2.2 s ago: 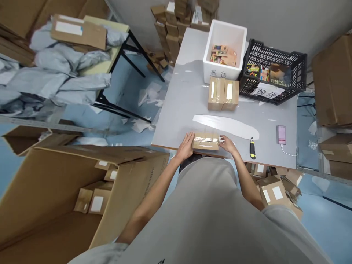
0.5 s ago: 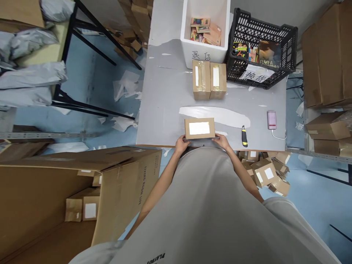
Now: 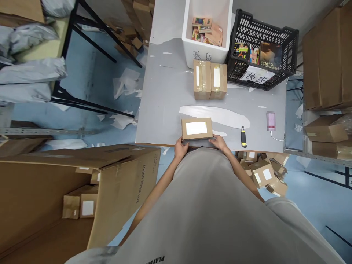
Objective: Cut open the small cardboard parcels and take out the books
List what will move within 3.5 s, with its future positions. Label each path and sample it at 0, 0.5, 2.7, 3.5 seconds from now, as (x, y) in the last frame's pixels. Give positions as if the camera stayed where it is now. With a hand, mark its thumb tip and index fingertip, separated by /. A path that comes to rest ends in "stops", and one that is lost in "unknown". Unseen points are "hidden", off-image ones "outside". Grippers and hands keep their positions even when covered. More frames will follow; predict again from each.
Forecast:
left hand: (188, 143)/(185, 136) (184, 132)/(184, 131) (184, 136)/(185, 137) (184, 133)/(184, 132)
right hand: (209, 140)/(208, 137) (214, 128)/(212, 129) (213, 140)/(209, 137) (211, 131)/(210, 131)

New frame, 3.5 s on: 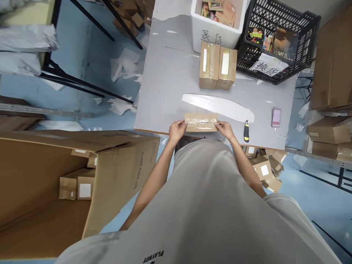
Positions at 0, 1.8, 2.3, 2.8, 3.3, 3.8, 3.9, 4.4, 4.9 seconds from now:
small taped cardboard parcel: (201, 122) (199, 123) (200, 124) (198, 120) (196, 118) (197, 116) (200, 117) (198, 116) (187, 119)
left hand: (186, 122)/(186, 121) (186, 123)/(187, 124) (184, 125)/(186, 128) (184, 119)/(182, 118) (183, 117)/(180, 117) (175, 109)/(180, 118) (180, 108)/(184, 116) (189, 114)/(187, 113) (177, 118)/(175, 116)

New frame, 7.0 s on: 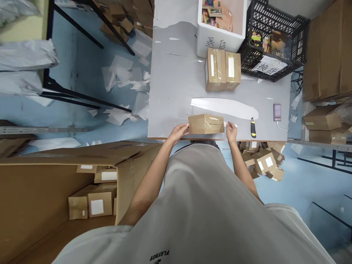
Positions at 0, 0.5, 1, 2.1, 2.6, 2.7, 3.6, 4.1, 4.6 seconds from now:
small taped cardboard parcel: (206, 124) (201, 121) (201, 123) (198, 124) (199, 126) (199, 125) (195, 129) stops
taped cardboard parcel with narrow label: (216, 69) (216, 69) (216, 69) (216, 69) (216, 69) (216, 69) (216, 69) (201, 70) (192, 66)
taped cardboard parcel with wide label: (233, 70) (233, 70) (233, 70) (233, 70) (233, 70) (233, 70) (233, 70) (220, 69) (210, 64)
left hand: (190, 123)/(189, 126) (195, 122)/(191, 121) (191, 122)/(188, 123) (184, 126)/(182, 121) (185, 134)/(184, 127) (184, 134)/(183, 127) (204, 91)/(198, 84) (195, 88)/(194, 79) (184, 85)/(182, 79)
right hand: (227, 120)/(225, 122) (212, 121)/(211, 120) (212, 123)/(210, 122) (211, 123)/(210, 122) (211, 135)/(210, 132) (211, 134)/(210, 132) (233, 85)/(237, 88) (219, 81)/(221, 82) (228, 95)/(234, 93)

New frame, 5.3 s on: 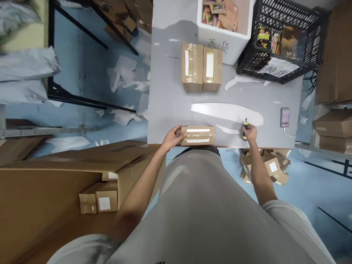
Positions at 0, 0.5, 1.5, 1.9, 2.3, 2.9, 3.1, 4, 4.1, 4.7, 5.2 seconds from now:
small taped cardboard parcel: (198, 136) (204, 136) (207, 134) (206, 134) (206, 134) (194, 135) (195, 134) (189, 133) (192, 133) (212, 127) (212, 126)
yellow and black utility knife: (245, 129) (217, 136) (206, 137) (206, 137) (221, 136) (218, 137) (224, 136) (214, 139) (218, 136) (230, 129) (209, 140)
left hand: (188, 134)/(183, 126) (195, 140)/(192, 128) (196, 139)/(195, 130) (195, 138)/(195, 130) (195, 138)/(195, 131) (187, 133)/(183, 130) (188, 133)/(183, 130) (176, 130)/(171, 128) (179, 129)/(174, 127) (198, 124)/(197, 122) (202, 125)/(200, 123)
right hand: (244, 128)/(246, 124) (211, 132)/(212, 135) (196, 137)/(200, 135) (199, 135)/(199, 134) (212, 138)/(213, 137) (212, 135)/(210, 135) (217, 136)/(215, 136) (205, 130)/(208, 132) (209, 128)/(212, 129) (227, 122)/(227, 119) (210, 139)/(206, 134)

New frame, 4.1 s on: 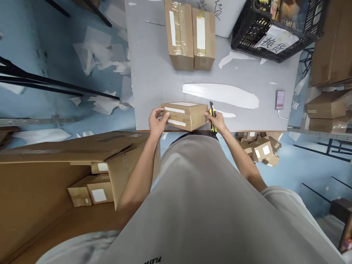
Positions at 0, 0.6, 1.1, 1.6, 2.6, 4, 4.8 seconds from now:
small taped cardboard parcel: (185, 116) (206, 109) (207, 107) (206, 107) (208, 108) stops
yellow and black utility knife: (213, 117) (226, 108) (205, 120) (202, 118) (204, 119) (206, 126) (228, 121)
left hand: (169, 112)/(164, 110) (190, 106)/(189, 104) (195, 107)/(193, 105) (195, 107)/(194, 104) (195, 107)/(195, 106) (196, 106)/(196, 106) (196, 104)/(197, 104)
right hand: (203, 110)/(206, 112) (222, 102)/(223, 100) (204, 120)/(201, 116) (202, 120)/(200, 114) (204, 121)/(204, 120) (204, 127)/(204, 127) (224, 113)/(223, 119)

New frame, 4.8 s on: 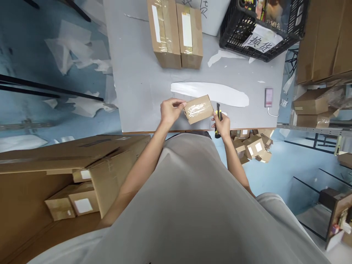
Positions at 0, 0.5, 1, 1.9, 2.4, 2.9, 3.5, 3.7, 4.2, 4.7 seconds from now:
small taped cardboard parcel: (198, 109) (190, 114) (188, 113) (189, 114) (184, 115) (173, 117) (192, 116) stops
yellow and black utility knife: (218, 120) (210, 123) (206, 119) (207, 125) (211, 123) (200, 120) (207, 115) (195, 120) (192, 117) (195, 115)
left hand: (185, 104)/(186, 103) (188, 113)/(191, 109) (197, 118)/(201, 114) (198, 118)/(201, 117) (190, 119)/(195, 113) (169, 125)/(167, 115) (180, 123)/(179, 118) stops
right hand: (215, 112)/(213, 118) (205, 117)/(203, 122) (204, 117)/(201, 116) (206, 125)/(206, 126) (207, 119)/(206, 124) (194, 115)/(197, 120) (204, 114)/(203, 111) (190, 122)/(189, 119) (194, 117)/(188, 117) (190, 115)/(186, 117)

